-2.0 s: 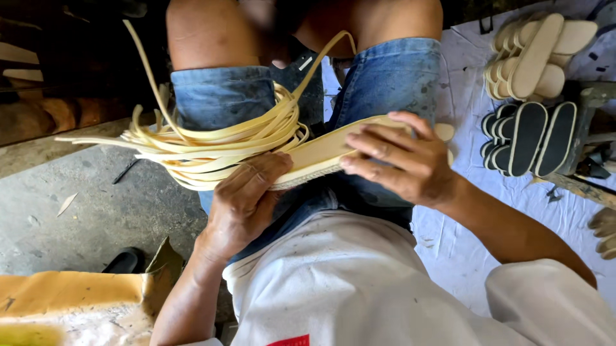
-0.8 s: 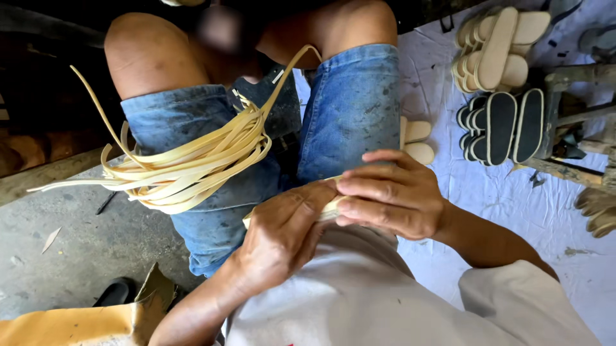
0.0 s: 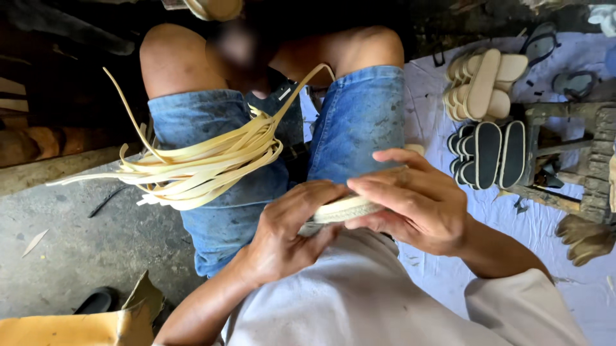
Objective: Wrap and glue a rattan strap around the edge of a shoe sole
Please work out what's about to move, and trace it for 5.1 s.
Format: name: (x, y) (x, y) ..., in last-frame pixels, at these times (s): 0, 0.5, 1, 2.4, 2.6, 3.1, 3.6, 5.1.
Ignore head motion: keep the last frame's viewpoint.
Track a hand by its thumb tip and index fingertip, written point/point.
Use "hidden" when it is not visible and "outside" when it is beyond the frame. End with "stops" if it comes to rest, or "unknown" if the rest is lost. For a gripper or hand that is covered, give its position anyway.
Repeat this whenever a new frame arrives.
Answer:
beige shoe sole with edge strap: (345, 207) (312, 216) (312, 213) (337, 155) (335, 154) (335, 152) (318, 165) (307, 165)
left hand: (345, 227)/(345, 191) (300, 237)/(302, 204) (276, 241)/(272, 217) (323, 167)/(349, 158) (322, 167)/(350, 157) (333, 159)/(329, 143) (283, 177)/(231, 164) (311, 133)/(263, 101)
right hand: (352, 229)/(363, 185) (333, 226)/(327, 203) (330, 214)/(336, 170) (345, 164)/(347, 146) (345, 166)/(347, 149) (346, 157)/(345, 148) (382, 194)/(398, 165) (329, 191)/(334, 192)

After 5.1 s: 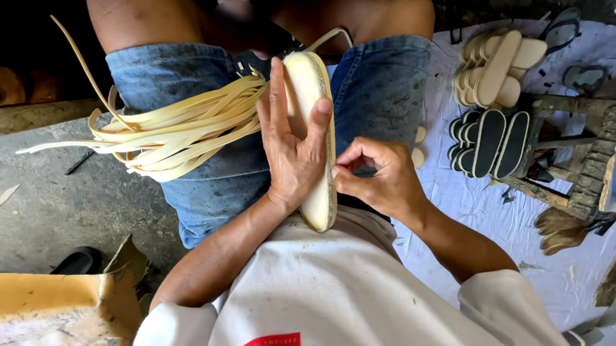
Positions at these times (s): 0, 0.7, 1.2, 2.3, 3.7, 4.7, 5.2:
beige shoe sole with edge strap: (316, 142) (316, 143) (307, 151) (310, 186) (313, 183) (298, 192) (301, 180)
left hand: (325, 105)/(272, 63) (316, 101)/(281, 63) (277, 144)/(219, 103) (300, 215)/(317, 199) (315, 196)/(305, 168) (243, 215)/(255, 191) (239, 200)/(257, 184)
right hand: (336, 173)/(341, 174) (346, 156)/(336, 171) (356, 189)/(367, 167) (339, 200)/(329, 195) (327, 186)/(311, 183) (345, 192)/(341, 170) (360, 185)/(357, 165)

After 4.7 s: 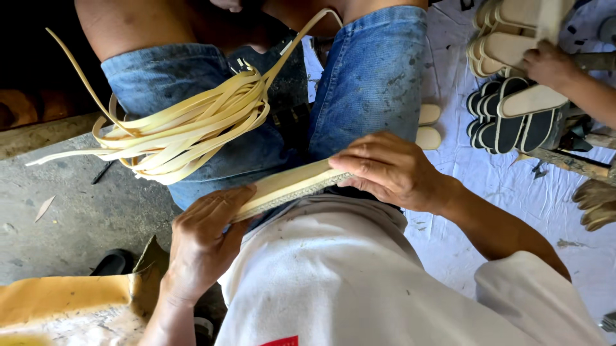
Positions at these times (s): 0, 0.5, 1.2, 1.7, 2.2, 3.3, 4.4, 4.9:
beige shoe sole with edge strap: (294, 186) (294, 175) (437, 133) (430, 115) stops
beige shoe sole: hidden hidden hidden hidden outside outside (182, 83) (192, 114)
left hand: (242, 214)/(251, 189) (234, 200)/(249, 182) (190, 154)/(154, 111) (227, 143)/(189, 99) (159, 155)/(124, 125) (126, 139)/(92, 124) (151, 86)/(208, 46) (185, 134)/(205, 79)
right hand: (341, 183)/(335, 160) (356, 175)/(350, 154) (447, 149)/(444, 147) (396, 134)/(401, 129) (529, 69)/(535, 57) outside unknown

